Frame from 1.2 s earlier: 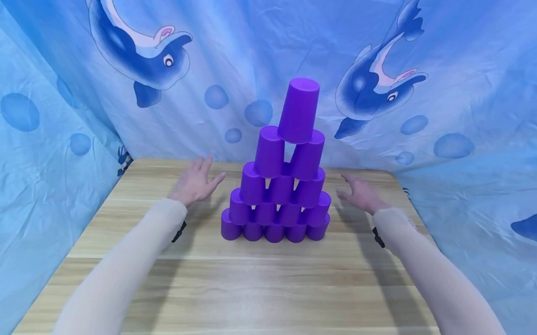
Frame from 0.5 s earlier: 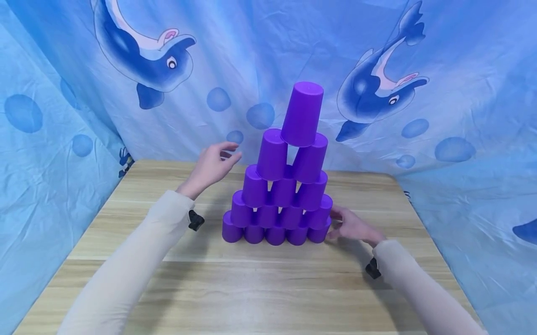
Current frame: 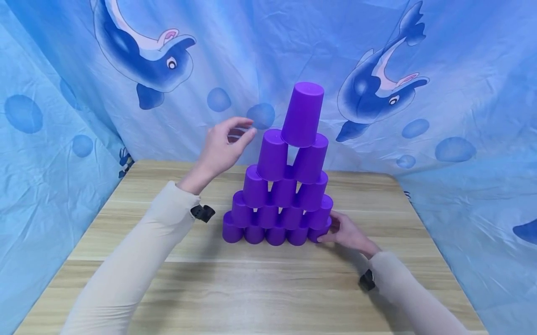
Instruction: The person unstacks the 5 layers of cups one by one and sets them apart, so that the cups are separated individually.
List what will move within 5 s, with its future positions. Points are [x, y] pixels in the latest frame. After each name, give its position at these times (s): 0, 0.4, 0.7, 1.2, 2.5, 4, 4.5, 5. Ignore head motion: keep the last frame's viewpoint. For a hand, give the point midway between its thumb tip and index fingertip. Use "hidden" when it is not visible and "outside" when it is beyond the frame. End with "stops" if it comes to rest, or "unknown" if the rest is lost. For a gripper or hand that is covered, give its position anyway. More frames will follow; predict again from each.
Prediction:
purple plastic cup: [303, 114] [303, 114] [303, 114] [303, 114] [284, 103] [159, 162] [144, 180] [141, 182]
left hand: [250, 126] [261, 104] [282, 104] [298, 111] [280, 105] [151, 162] [133, 179] [129, 183]

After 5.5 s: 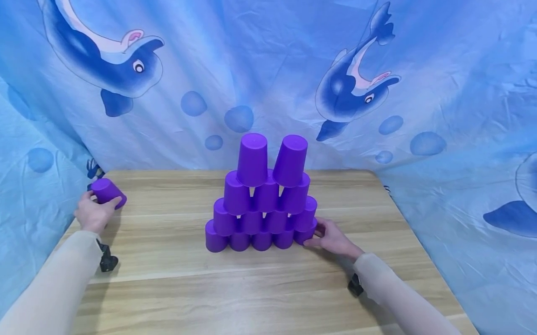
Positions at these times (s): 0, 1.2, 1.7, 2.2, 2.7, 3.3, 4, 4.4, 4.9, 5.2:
purple plastic cup: [253, 159] [253, 159] [253, 159] [253, 159] [253, 158] [249, 156] [193, 151] [185, 163] [171, 176] [161, 184]
left hand: [96, 196] [87, 169] [160, 133] [234, 150] [252, 155] [248, 152] [188, 146] [180, 159] [165, 172] [154, 179]

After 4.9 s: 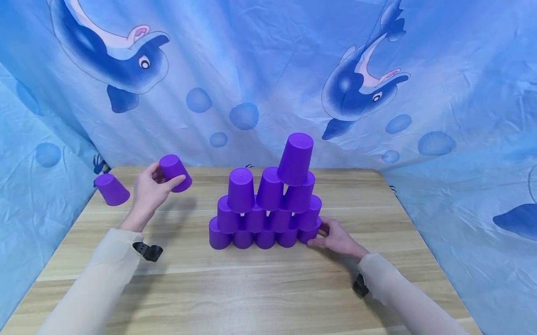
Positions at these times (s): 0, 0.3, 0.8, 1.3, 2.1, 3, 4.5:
purple plastic cup: [175, 173] [166, 180] [151, 190] [144, 188] [139, 186] stops
left hand: [170, 169] [159, 176] [141, 187] [135, 187] [128, 186] [126, 158] [271, 144]

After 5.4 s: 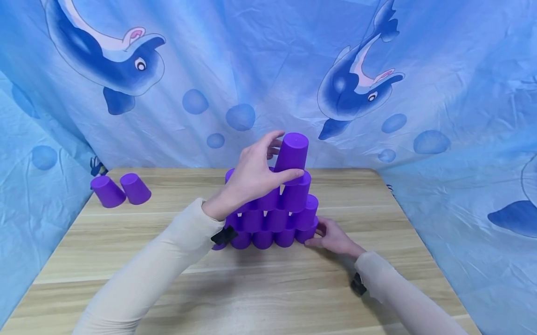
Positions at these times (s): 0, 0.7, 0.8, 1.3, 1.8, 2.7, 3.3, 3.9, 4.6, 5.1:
purple plastic cup: [291, 158] [268, 139] [257, 133] [214, 136] [189, 160] [168, 188] [162, 189] [158, 188] stops
left hand: [289, 151] [268, 135] [256, 129] [210, 131] [184, 157] [159, 185] [151, 187] [149, 187] [170, 157] [209, 167]

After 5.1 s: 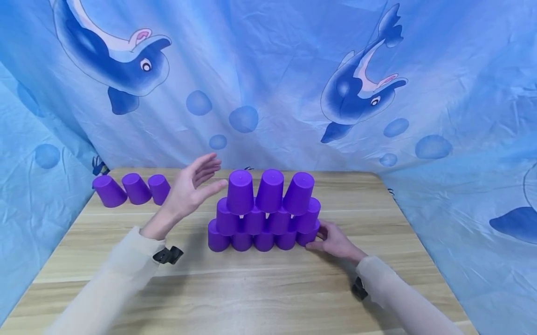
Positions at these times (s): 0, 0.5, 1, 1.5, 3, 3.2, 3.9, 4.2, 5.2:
purple plastic cup: [240, 192] [240, 192] [240, 191] [226, 179] [192, 188] [189, 190] [184, 189] [184, 189] hidden
left hand: [213, 168] [234, 187] [240, 191] [223, 177] [186, 187] [182, 188] [176, 187] [176, 187] [192, 164]

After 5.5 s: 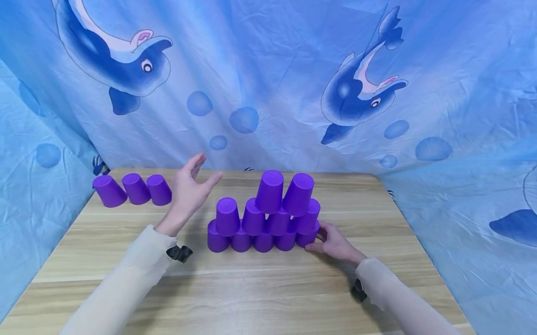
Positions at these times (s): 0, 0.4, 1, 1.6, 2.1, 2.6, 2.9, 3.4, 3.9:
purple plastic cup: [269, 192] [269, 192] [269, 192] [269, 191] [256, 184] [216, 179] [192, 180] [153, 190] [118, 201]
left hand: [206, 163] [225, 168] [261, 183] [270, 188] [251, 180] [208, 174] [184, 176] [142, 187] [105, 197]

